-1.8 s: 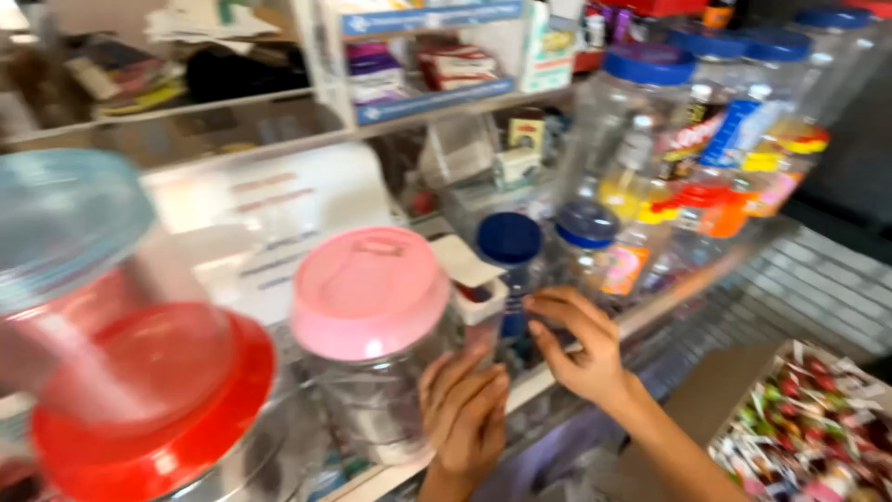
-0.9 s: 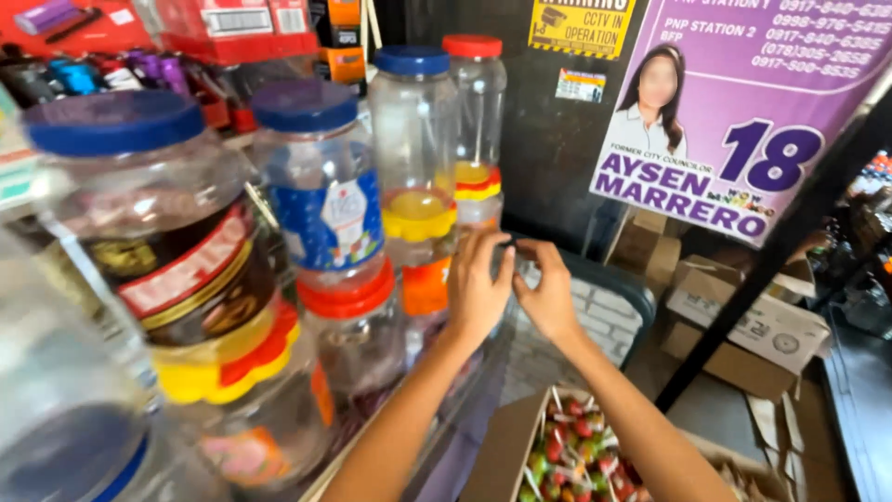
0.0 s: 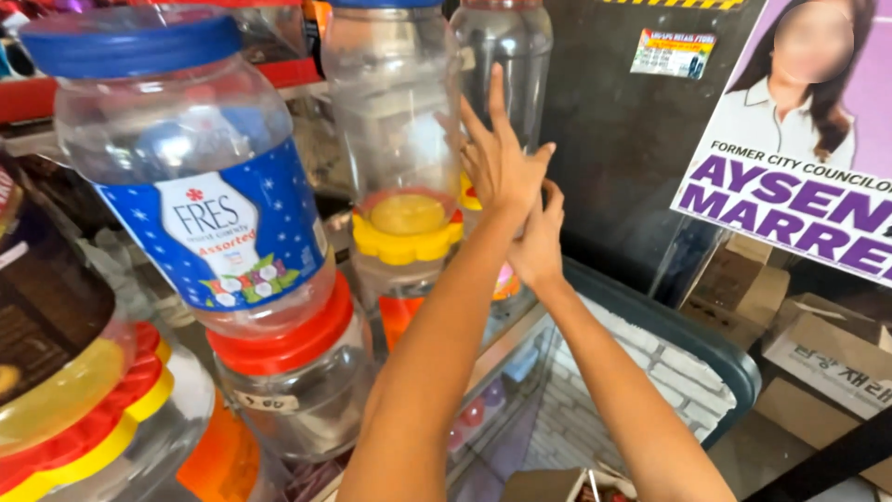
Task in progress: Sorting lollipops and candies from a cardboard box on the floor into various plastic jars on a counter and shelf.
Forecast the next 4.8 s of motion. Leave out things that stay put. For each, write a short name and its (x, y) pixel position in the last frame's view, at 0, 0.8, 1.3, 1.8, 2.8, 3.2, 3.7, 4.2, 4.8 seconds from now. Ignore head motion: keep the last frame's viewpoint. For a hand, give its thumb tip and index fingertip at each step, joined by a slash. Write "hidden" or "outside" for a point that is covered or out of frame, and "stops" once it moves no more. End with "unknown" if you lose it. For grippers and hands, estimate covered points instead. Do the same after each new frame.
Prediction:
clear jar with orange candy label: (502, 258) (561, 267) (632, 328) (628, 384) outside outside outside outside outside
yellow and red flower-shaped lid: (475, 192) (584, 207) (665, 257) (667, 302) hidden hidden outside outside outside
tall clear jar with red lid: (502, 77) (534, 92) (504, 216) (512, 243) (513, 282) stops
left hand: (552, 148)/(488, 69) (573, 114)/(451, 67) (533, 264)/(455, 230) (537, 293)/(464, 282) outside outside outside outside outside
right hand: (490, 229)/(525, 175) (544, 240)/(608, 221) (621, 299)/(699, 275) (622, 358)/(704, 317) unknown

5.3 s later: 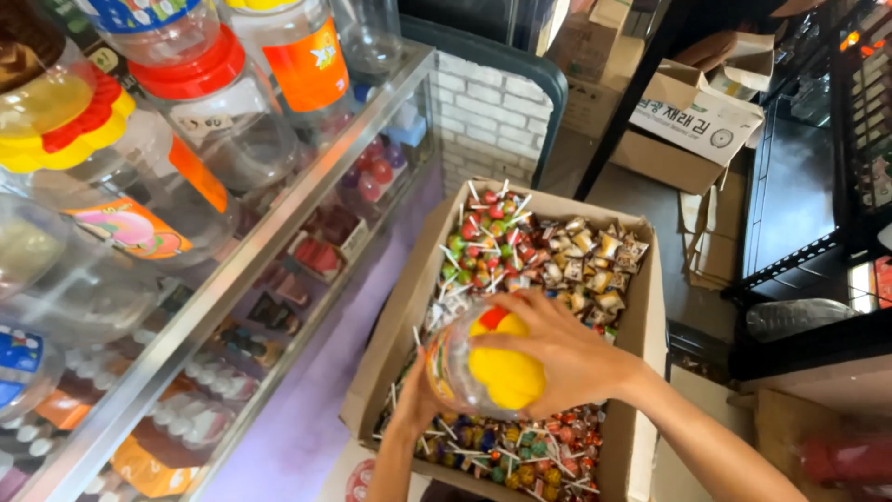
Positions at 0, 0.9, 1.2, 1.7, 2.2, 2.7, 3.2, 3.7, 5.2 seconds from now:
clear jar with orange candy label: (463, 363) (475, 342) (489, 342) (490, 343) (485, 327) (489, 324) (471, 318) (466, 323) (465, 323)
yellow and red flower-shaped lid: (505, 363) (511, 360) (562, 307) (551, 341) (555, 325) stops
left hand: (420, 350)/(450, 335) (447, 334)/(441, 314) (460, 342)/(457, 304) (458, 351)/(459, 311) (454, 320)/(461, 284) (470, 314)/(479, 280) (447, 304)/(466, 276) (446, 306)/(470, 281) (446, 308)/(466, 287)
right hand: (527, 417)/(475, 344) (523, 401)/(484, 329) (555, 324)/(553, 264) (538, 322)/(542, 297) (515, 332)/(510, 289) (472, 358)/(466, 345) (471, 409)/(472, 394) (469, 397)/(471, 387) (482, 405)/(477, 389)

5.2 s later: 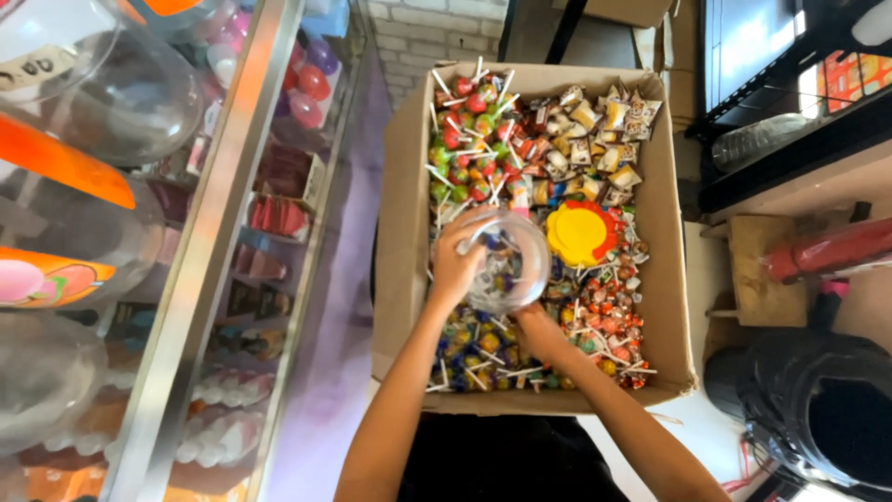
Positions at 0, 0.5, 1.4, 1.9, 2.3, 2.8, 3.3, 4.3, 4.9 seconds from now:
blue-wrapped lollipop: hidden (506, 321) (504, 281) hidden hidden hidden hidden hidden hidden
blue-wrapped lollipop: hidden hidden hidden hidden (459, 319) (510, 267) hidden hidden hidden
blue-wrapped lollipop: hidden hidden hidden hidden hidden hidden (483, 345) (522, 301) hidden
right hand: (518, 331)/(508, 316) (523, 328)/(515, 318) (526, 283)/(523, 273) (474, 343)/(455, 325) (479, 333)/(476, 327) (530, 281)/(529, 272) (495, 357)/(494, 349) (562, 296)/(556, 291) (518, 310)/(514, 296)

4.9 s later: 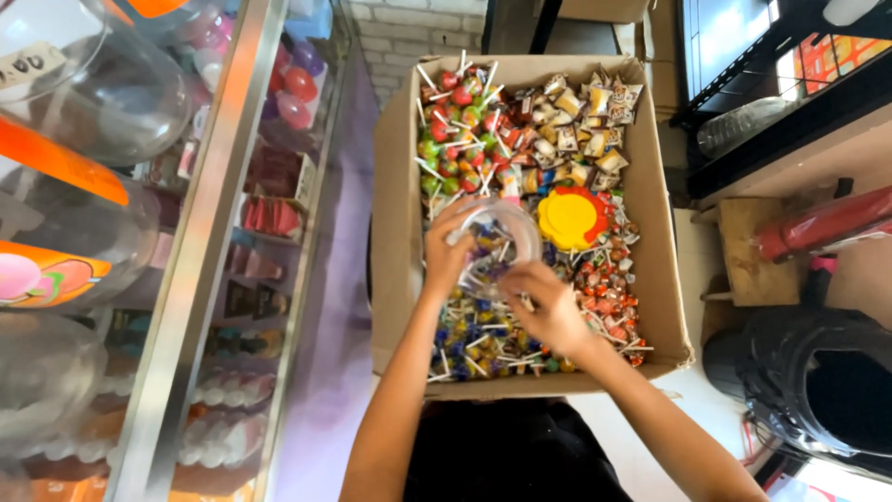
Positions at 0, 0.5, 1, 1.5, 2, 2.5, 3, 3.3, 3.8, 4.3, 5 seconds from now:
clear jar with orange candy label: (496, 248) (495, 248) (494, 248) (493, 247) (492, 249) (490, 248) (495, 248) (493, 248) (493, 247) (490, 238) (454, 226)
blue-wrapped lollipop: hidden (505, 343) (491, 269) hidden hidden hidden hidden hidden hidden hidden hidden
blue-wrapped lollipop: hidden hidden hidden hidden hidden hidden (485, 321) (487, 330) (491, 254) hidden hidden
left hand: (470, 241)/(480, 208) (464, 237)/(475, 207) (468, 237)/(479, 207) (465, 242)/(476, 209) (465, 238)/(473, 208) (463, 240)/(473, 209) (465, 239)/(474, 209) (465, 240)/(475, 208) (467, 238)/(475, 208) (458, 223)/(470, 194) (410, 216)/(419, 180)
right hand: (507, 295)/(502, 280) (522, 351)/(520, 349) (528, 257)/(521, 253) (486, 282)/(483, 269) (483, 373)/(479, 369) (478, 367)/(479, 365) (495, 334)/(490, 327) (497, 336)/(497, 338) (510, 251)/(509, 244) (525, 270)/(524, 269) (481, 285)/(474, 270)

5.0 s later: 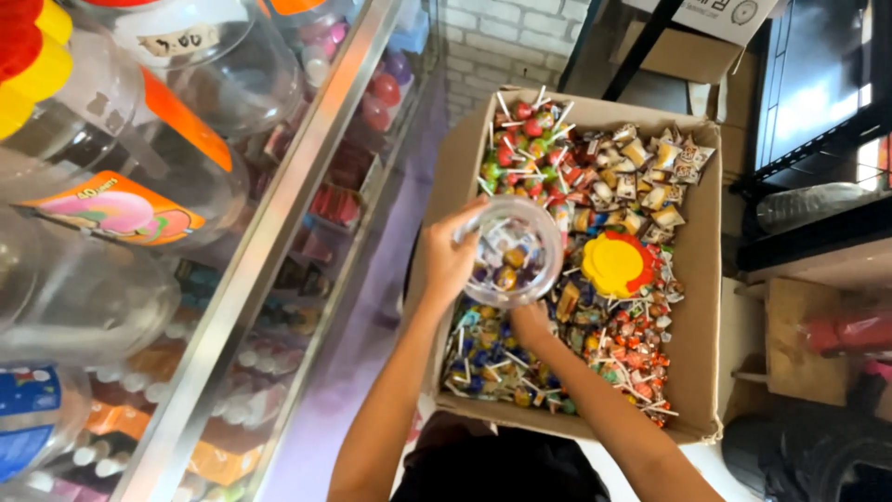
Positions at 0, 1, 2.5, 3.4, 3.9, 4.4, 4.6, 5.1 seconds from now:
clear jar with orange candy label: (511, 252) (527, 256) (535, 270) stops
blue-wrapped lollipop: hidden hidden (529, 335) (553, 286) hidden hidden hidden hidden
blue-wrapped lollipop: hidden hidden hidden hidden hidden (519, 342) (524, 344) (529, 289)
left hand: (470, 235)/(487, 203) (486, 243)/(504, 210) (501, 253)/(522, 227) (502, 258)/(522, 232) stops
right hand: (515, 312)/(511, 295) (488, 316)/(505, 283) (533, 337)/(533, 332) (585, 293)/(584, 288) (529, 366)/(525, 354) (524, 351)/(523, 350) (527, 344)/(527, 344) (559, 284)/(551, 273)

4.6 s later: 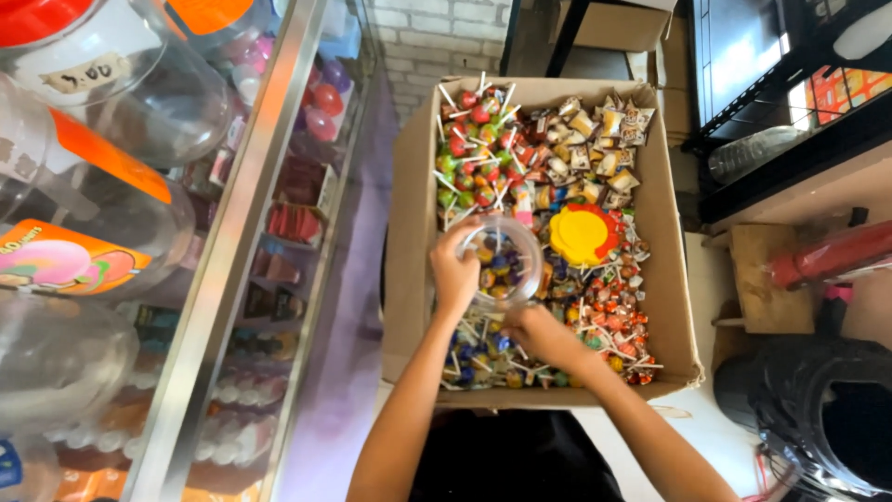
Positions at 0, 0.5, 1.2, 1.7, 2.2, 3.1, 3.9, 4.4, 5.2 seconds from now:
blue-wrapped lollipop: (502, 332) (495, 278) hidden hidden hidden hidden hidden hidden hidden
blue-wrapped lollipop: hidden hidden (502, 340) (514, 314) (491, 280) hidden hidden hidden hidden
blue-wrapped lollipop: hidden hidden hidden hidden hidden (483, 365) (495, 279) hidden hidden
blue-wrapped lollipop: hidden hidden hidden hidden hidden hidden hidden (483, 336) (504, 295)
right hand: (505, 332)/(505, 331) (523, 268)/(513, 258) (511, 362)/(496, 338) (536, 299)/(535, 303) (511, 291)/(507, 272) (492, 359)/(492, 359) (516, 272)/(512, 256) (494, 352)/(479, 336) (520, 304)/(521, 294)

